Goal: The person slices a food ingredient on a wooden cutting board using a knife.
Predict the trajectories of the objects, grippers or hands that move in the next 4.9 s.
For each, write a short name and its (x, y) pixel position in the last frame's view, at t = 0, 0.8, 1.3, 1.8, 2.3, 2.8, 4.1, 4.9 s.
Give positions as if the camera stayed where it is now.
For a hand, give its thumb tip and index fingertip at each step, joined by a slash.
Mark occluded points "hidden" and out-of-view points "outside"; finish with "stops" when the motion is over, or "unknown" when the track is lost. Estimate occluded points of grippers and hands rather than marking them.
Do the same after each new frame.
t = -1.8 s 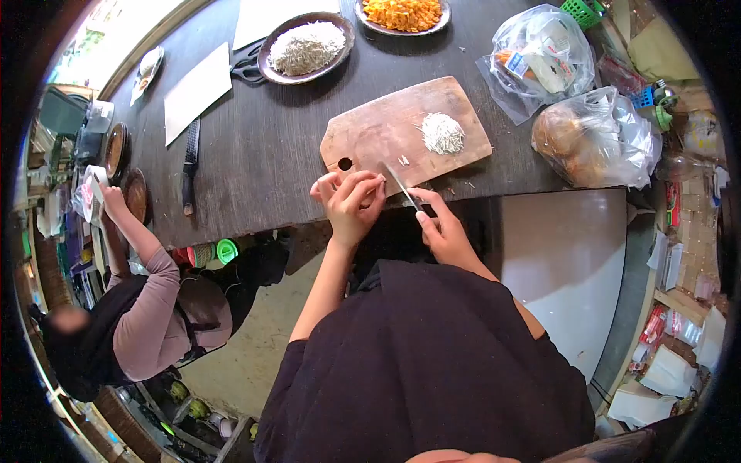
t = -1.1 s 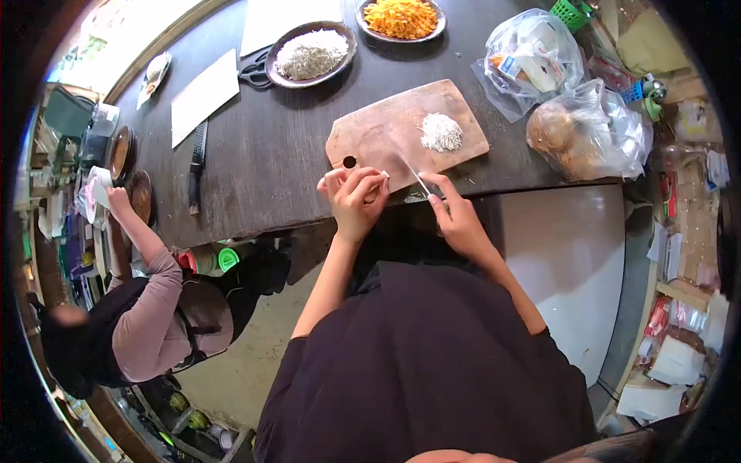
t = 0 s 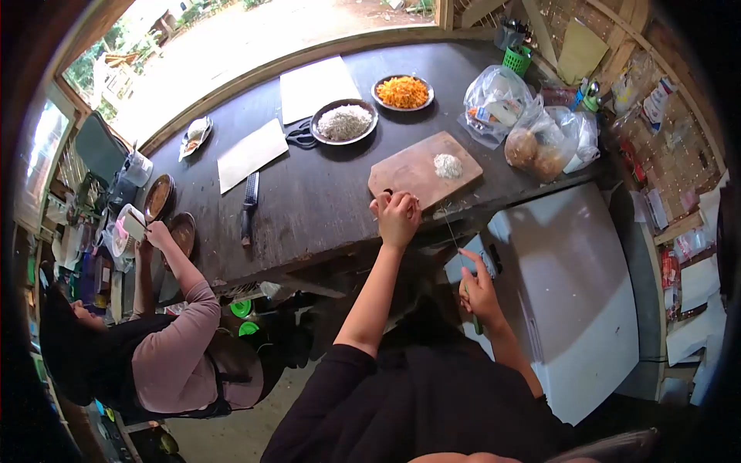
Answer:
small kitchen knife: (459, 252) (460, 212) (438, 200) (421, 202) (424, 207) (423, 205) (427, 211) (432, 204)
right hand: (462, 266)/(457, 250) (458, 215)/(453, 199) (442, 208)/(434, 195) (430, 209)/(420, 200) (431, 211)/(422, 200) (432, 212)/(423, 201) (437, 221)/(428, 208) (444, 213)/(435, 200)

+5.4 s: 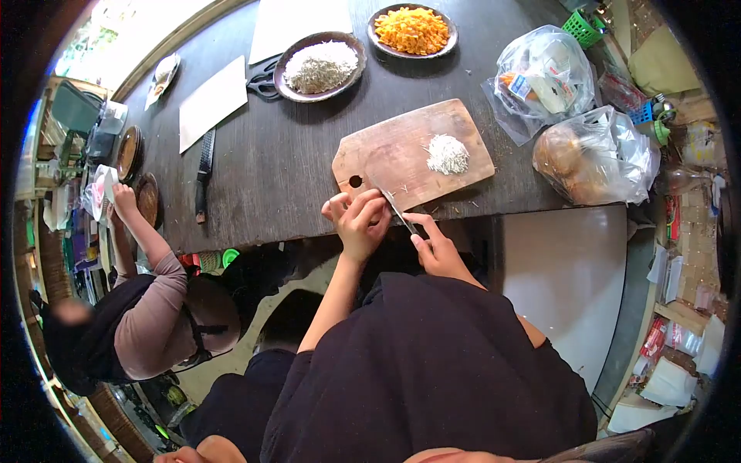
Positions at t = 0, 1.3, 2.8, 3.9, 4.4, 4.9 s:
small kitchen knife: (402, 218) (404, 223) (404, 221) (448, 191) (411, 214) (404, 221)
right hand: (412, 236)/(407, 213) (414, 239)/(408, 216) (413, 238)/(408, 217) (453, 204)/(449, 184) (421, 232)/(414, 209) (414, 240)/(407, 217)

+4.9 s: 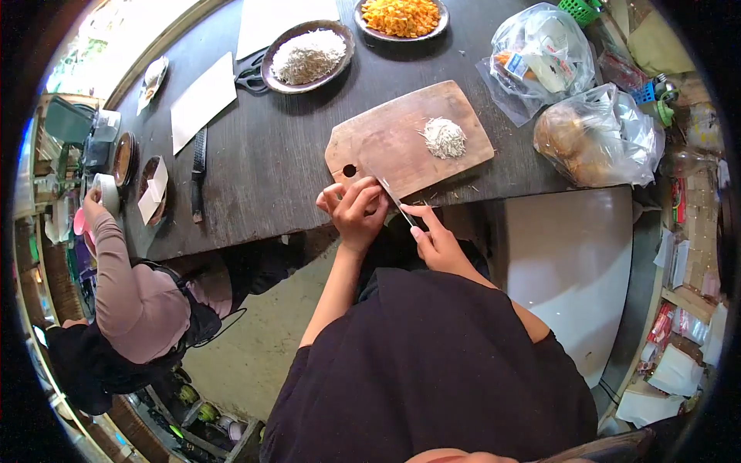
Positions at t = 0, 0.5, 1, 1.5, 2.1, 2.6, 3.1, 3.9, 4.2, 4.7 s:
small kitchen knife: (402, 210) (408, 195) (402, 209) (394, 201) (398, 208) (397, 206) (395, 207) (387, 194) (410, 181) (412, 177)
right hand: (412, 229)/(404, 205) (418, 212)/(412, 189) (413, 227)/(405, 204) (404, 218)/(396, 197) (408, 225)/(401, 202) (408, 225)/(401, 199) (407, 226)/(400, 200) (400, 210)/(394, 186) (418, 202)/(415, 179) (418, 196)/(419, 169)

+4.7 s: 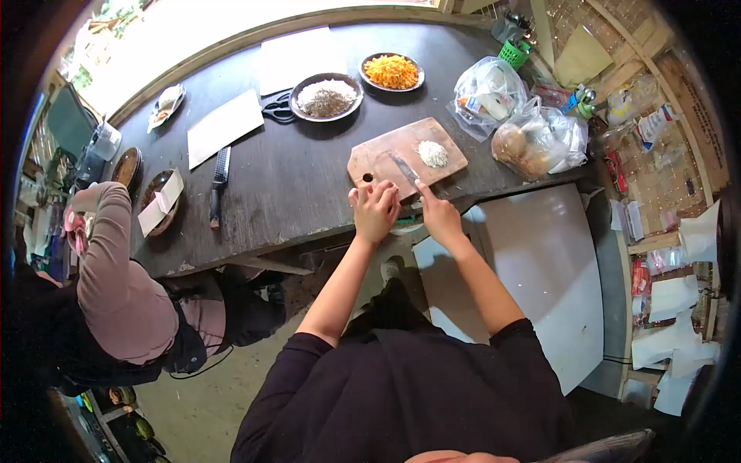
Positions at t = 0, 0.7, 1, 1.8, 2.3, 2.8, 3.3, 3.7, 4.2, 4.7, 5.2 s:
small kitchen knife: (415, 181) (426, 188) (416, 189) (401, 196) (401, 192) (402, 196) (401, 195) (404, 199) stops
right hand: (421, 194)/(419, 175) (433, 200)/(430, 183) (426, 203)/(420, 186) (411, 212)/(405, 191) (412, 207)/(406, 186) (412, 210)/(405, 189) (410, 209)/(403, 190) (417, 214)/(408, 198) stops

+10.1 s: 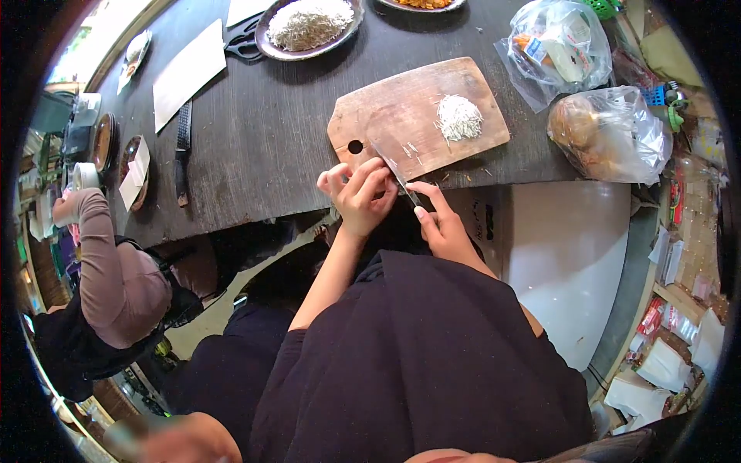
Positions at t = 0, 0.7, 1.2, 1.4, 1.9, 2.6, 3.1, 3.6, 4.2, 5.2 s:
small kitchen knife: (405, 188) (408, 191) (410, 190) (410, 189) (410, 193) (406, 189) (414, 188) (409, 191) (408, 192) (429, 177)
right hand: (417, 209)/(411, 185) (421, 213)/(412, 187) (422, 211)/(415, 186) (422, 210)/(413, 185) (422, 214)/(416, 190) (419, 211)/(411, 186) (427, 210)/(420, 185) (420, 212)/(413, 189) (420, 214)/(414, 190) (437, 201)/(431, 175)

